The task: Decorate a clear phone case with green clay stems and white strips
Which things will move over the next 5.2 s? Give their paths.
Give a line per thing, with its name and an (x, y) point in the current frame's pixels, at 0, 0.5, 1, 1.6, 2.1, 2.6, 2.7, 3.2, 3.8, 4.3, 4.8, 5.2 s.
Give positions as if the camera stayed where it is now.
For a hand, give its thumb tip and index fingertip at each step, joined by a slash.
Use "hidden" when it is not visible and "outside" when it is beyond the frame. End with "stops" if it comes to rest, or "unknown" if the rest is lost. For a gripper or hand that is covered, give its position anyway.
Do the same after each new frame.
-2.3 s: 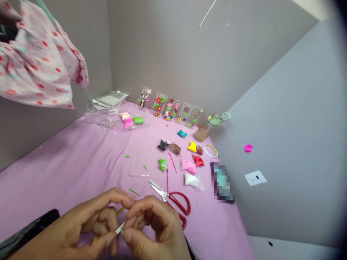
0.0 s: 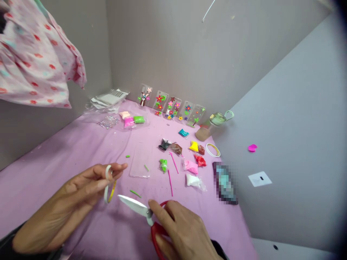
white tape roll with yellow core: (110, 184) (71, 160) (90, 158) (103, 156) (108, 160) (108, 158) (108, 158) (109, 157) (109, 137) (109, 141) stops
red-handled scissors: (153, 219) (170, 206) (157, 203) stops
short white tape strip: hidden (122, 179) (132, 158) (137, 163) (138, 164) (139, 161) (137, 163) (139, 161) (140, 159) (140, 159) (139, 155) (139, 156)
left hand: (107, 179)/(107, 179) (108, 178)/(123, 178) unknown
right hand: (160, 225)/(149, 205) (156, 208)/(157, 198) (136, 156)/(138, 155) (145, 160)/(137, 151) (145, 160)/(137, 154) (146, 159)/(143, 161) (142, 163)/(141, 166) (148, 161)/(146, 163) (163, 179)/(153, 178) (160, 175)/(153, 156) (157, 163)/(154, 153) (156, 161)/(151, 159)

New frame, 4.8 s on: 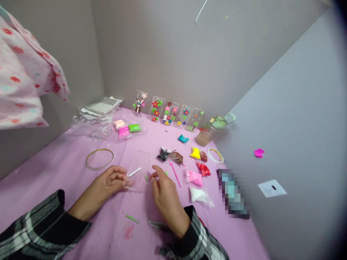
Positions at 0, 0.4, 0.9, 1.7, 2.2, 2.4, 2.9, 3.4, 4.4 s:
clear phone case: (138, 171) (137, 172) (140, 166) (139, 163) (137, 163) (137, 163) (139, 163) (138, 164) (139, 174)
left hand: (130, 177)/(125, 174) (132, 182)/(129, 180) (130, 183)/(131, 185) (131, 185)/(131, 185) (131, 186)/(129, 186) (130, 186)/(129, 186) (131, 186)/(129, 186) (131, 187)/(130, 185) (131, 183)/(127, 178)
right hand: (156, 179)/(152, 166) (154, 177)/(149, 176) (134, 178)/(133, 184) (135, 181)/(133, 186) (134, 181)/(132, 187) (133, 183)/(131, 187) (134, 181)/(133, 186) (135, 179)/(134, 184) (167, 164)/(164, 165)

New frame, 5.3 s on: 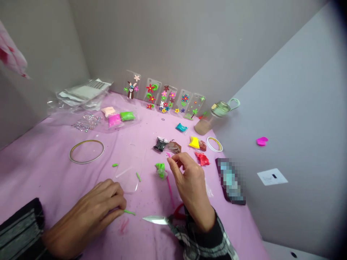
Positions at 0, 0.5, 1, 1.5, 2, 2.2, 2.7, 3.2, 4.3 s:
long green clay stem: (129, 212) (126, 194) (123, 176) (126, 168) (126, 170) (127, 169) (134, 179) (127, 180) (122, 172)
right hand: (171, 159)/(171, 165) (166, 161)/(166, 168) (166, 161)/(164, 167) (161, 163)/(161, 170) (161, 169)/(150, 166) (152, 170)/(145, 166) (127, 182)/(125, 182) (125, 179)/(122, 186) (128, 170)/(127, 168)

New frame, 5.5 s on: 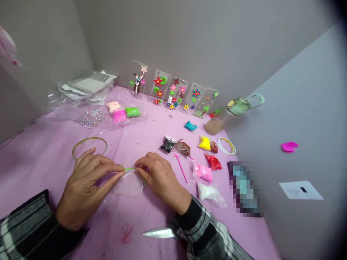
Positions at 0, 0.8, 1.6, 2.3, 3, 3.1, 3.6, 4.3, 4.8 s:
long green clay stem: (129, 170) (125, 172) (129, 172) (130, 173) (126, 175) stops
left hand: (119, 170)/(124, 172) (118, 173)/(121, 174) (121, 175)/(119, 179) (121, 176)/(120, 179) (120, 177)/(120, 179) (120, 177)/(119, 180) (117, 177)/(118, 180) (116, 178)/(117, 181) (103, 173)/(110, 172)
right hand: (137, 170)/(134, 167) (133, 173)/(130, 170) (135, 171)/(133, 172) (141, 167)/(135, 168) (132, 173)/(131, 175) (132, 173)/(131, 176) (131, 175)/(130, 176) (131, 178)/(129, 182) (126, 182)/(127, 186)

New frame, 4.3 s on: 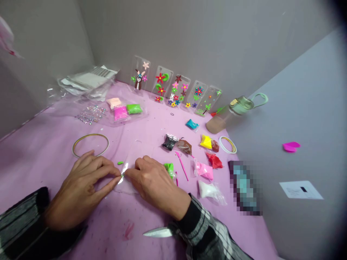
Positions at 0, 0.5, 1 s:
left hand: (117, 175)/(119, 178) (104, 170)/(111, 169) (103, 162)/(107, 163)
right hand: (132, 176)/(130, 179) (127, 180)/(128, 183) (144, 161)/(142, 165)

